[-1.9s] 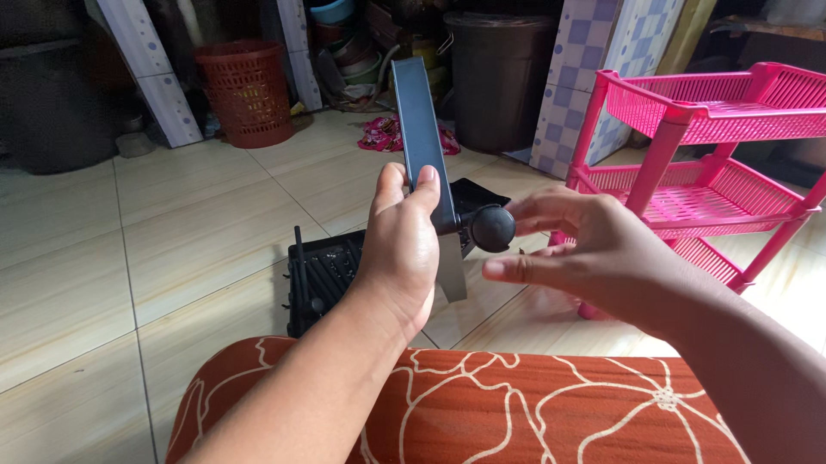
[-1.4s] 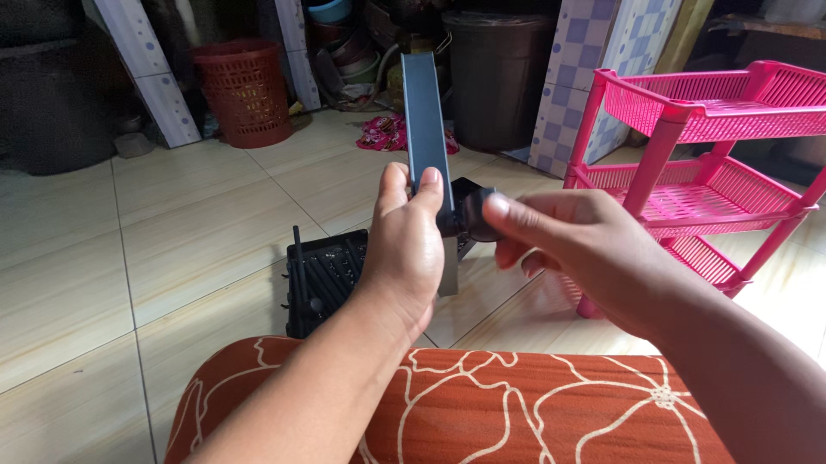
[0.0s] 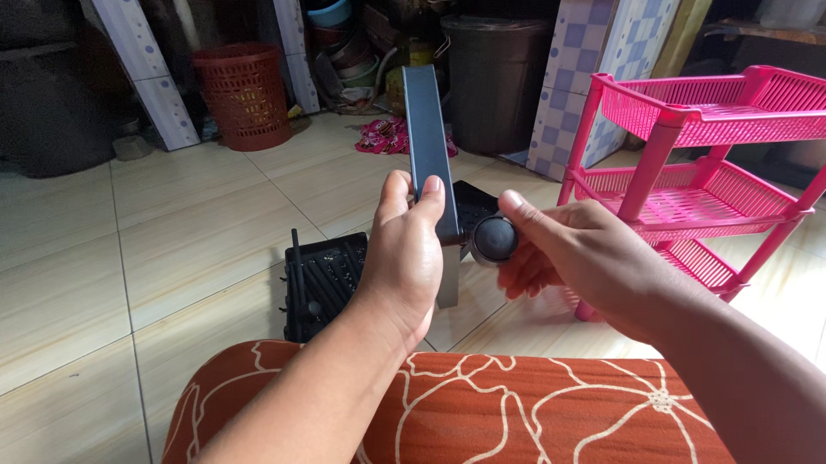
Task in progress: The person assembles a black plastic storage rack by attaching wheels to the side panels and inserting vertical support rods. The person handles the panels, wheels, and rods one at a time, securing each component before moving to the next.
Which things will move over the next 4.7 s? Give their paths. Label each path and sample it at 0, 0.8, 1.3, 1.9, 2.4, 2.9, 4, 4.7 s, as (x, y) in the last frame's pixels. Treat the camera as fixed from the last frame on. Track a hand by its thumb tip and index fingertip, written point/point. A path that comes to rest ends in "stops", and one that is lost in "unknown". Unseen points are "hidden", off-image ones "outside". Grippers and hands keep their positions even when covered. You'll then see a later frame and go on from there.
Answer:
black perforated plastic tray: (431, 178) (432, 175) (431, 181) (432, 185) (438, 182) (446, 177) (449, 166) (453, 164)
black caster wheel: (493, 240) (487, 248) (481, 252) (481, 256) (485, 229) (487, 236) (502, 238) (499, 220)
left hand: (433, 180)/(442, 195) (431, 176)/(441, 188) (432, 184)/(435, 200) (429, 189)/(436, 205) (438, 185)/(442, 200) (443, 182)/(452, 196) (446, 171)/(450, 192) (452, 169)/(459, 183)
right hand: (517, 203)/(511, 263) (479, 274)/(465, 215) (494, 285)/(484, 239) (490, 283)/(478, 236) (515, 206)/(498, 266) (508, 254)/(495, 214) (500, 282)/(488, 207) (512, 199)/(502, 203)

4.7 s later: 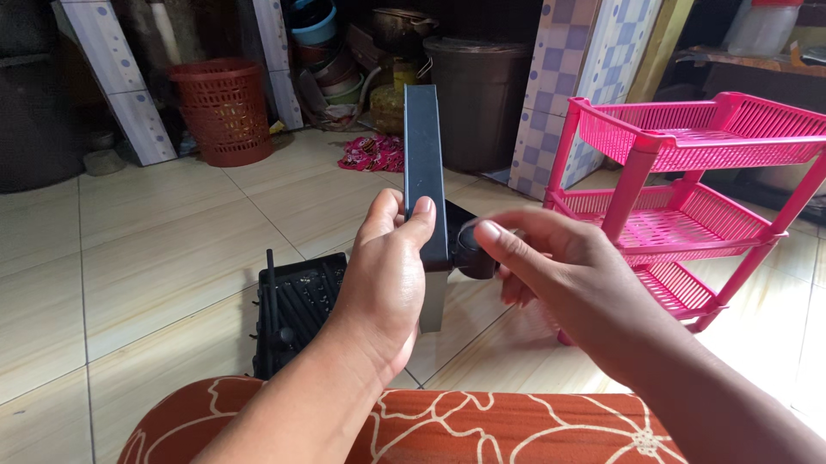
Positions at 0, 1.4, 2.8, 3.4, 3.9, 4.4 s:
black perforated plastic tray: (426, 193) (438, 199) (435, 200) (433, 201) (430, 205) (494, 236)
black caster wheel: (475, 251) (492, 267) (487, 250) (478, 248) (479, 247) (485, 359)
left hand: (425, 199)/(432, 213) (438, 203)/(440, 224) (435, 202)/(436, 227) (423, 203)/(440, 215) (429, 195)/(440, 209) (482, 279)/(479, 271)
right hand: (487, 231)/(479, 232) (498, 224)/(493, 237) (493, 285)/(469, 227) (489, 275)/(474, 232) (487, 273)/(470, 243) (523, 200)/(510, 250)

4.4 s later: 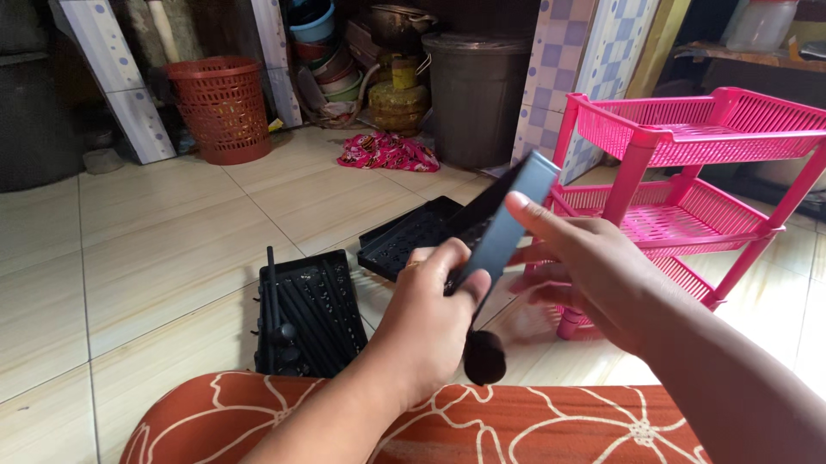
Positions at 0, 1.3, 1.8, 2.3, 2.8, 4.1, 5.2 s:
black perforated plastic tray: (493, 235) (511, 264) (505, 264) (535, 249) (498, 242) (454, 274) (426, 284)
black caster wheel: (484, 357) (459, 358) (455, 361) hidden hidden (403, 345) (423, 370)
black caster wheel: hidden hidden hidden (500, 216) (458, 205) (584, 206) (558, 205)
left hand: (481, 277)/(478, 269) (306, 388)/(289, 379) (332, 304)/(319, 341) (501, 208)/(473, 216) (481, 211)/(435, 194) (447, 255)/(425, 252) (413, 280)/(412, 286)
right hand: (521, 199)/(509, 248) (561, 241)/(548, 253) (556, 245)/(542, 257) (548, 226)/(532, 240) (537, 196)/(555, 239) (596, 187)/(591, 195) (571, 194)/(558, 193)

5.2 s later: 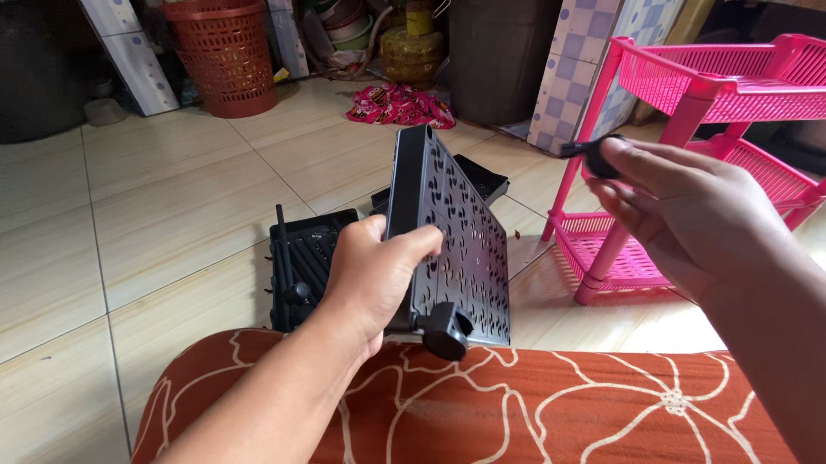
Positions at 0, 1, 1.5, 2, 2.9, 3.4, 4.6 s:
black perforated plastic tray: (449, 241) (446, 240) (446, 256) (448, 278) (446, 281) stops
black caster wheel: (445, 331) (479, 379) (482, 394) (469, 411) (472, 413) stops
black caster wheel: (601, 156) (525, 146) (526, 153) (517, 173) (539, 168) (518, 170) (519, 175)
left hand: (435, 237)/(433, 244) (487, 259)/(456, 212) (487, 223)/(455, 183) (475, 216)/(459, 202) (476, 215)/(457, 211) (471, 214)/(450, 215) (486, 218)/(465, 209)
right hand: (620, 142)/(602, 142) (525, 160)/(541, 126) (527, 175)/(533, 126) (519, 193)/(519, 151) (541, 186)/(551, 143) (519, 194)/(523, 149) (522, 188)/(519, 149)

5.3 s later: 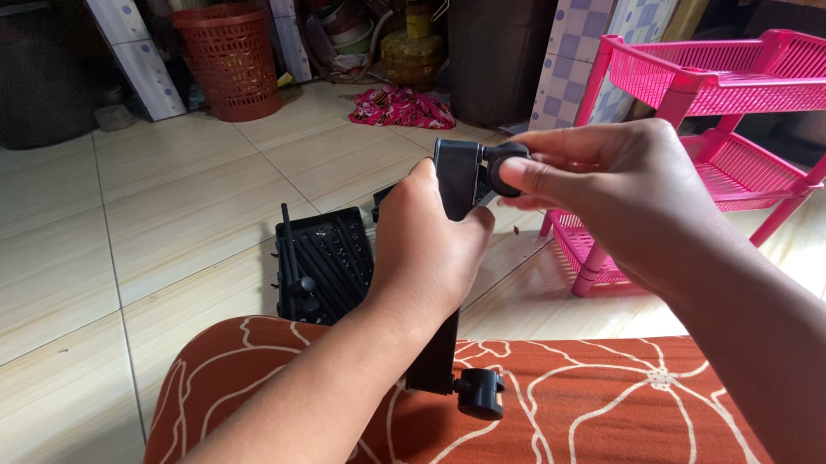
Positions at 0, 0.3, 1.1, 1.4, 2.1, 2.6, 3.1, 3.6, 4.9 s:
black caster wheel: (480, 393) (477, 405) stops
black caster wheel: (507, 169) (538, 169) (528, 167) (532, 174) (522, 178) (520, 179) (517, 176) (522, 166) (509, 190)
left hand: (485, 211)/(464, 195) (501, 221)/(477, 201) (498, 223)/(475, 203) (503, 230)/(478, 216) (496, 226)/(477, 217) (493, 224)/(472, 207) (495, 226)/(474, 209) (493, 229)/(472, 212) (486, 227)/(469, 210)
right hand: (517, 169)/(512, 150) (549, 138)/(537, 174) (536, 189)/(530, 217) (547, 145)/(532, 201) (522, 188)/(524, 183) (514, 231)/(501, 232) (528, 213)/(531, 208) (546, 158)/(542, 162) (532, 166)/(522, 167)

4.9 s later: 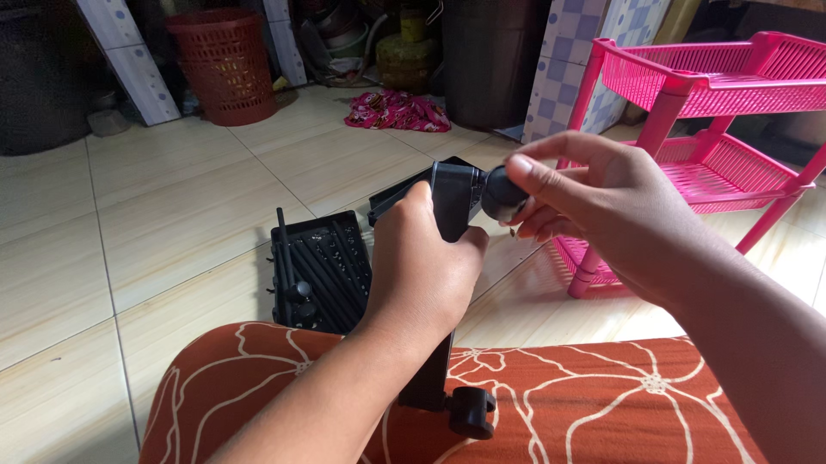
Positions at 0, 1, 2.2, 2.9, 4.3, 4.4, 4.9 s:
black caster wheel: (503, 193) (512, 170) (509, 190) (503, 194) (509, 192) (510, 194) (518, 195)
right hand: (526, 170)/(516, 170) (533, 144)/(521, 193) (538, 174)/(517, 172) (529, 163)/(511, 190) (519, 230)/(506, 165) (525, 232)/(511, 177) (537, 155)/(514, 184)

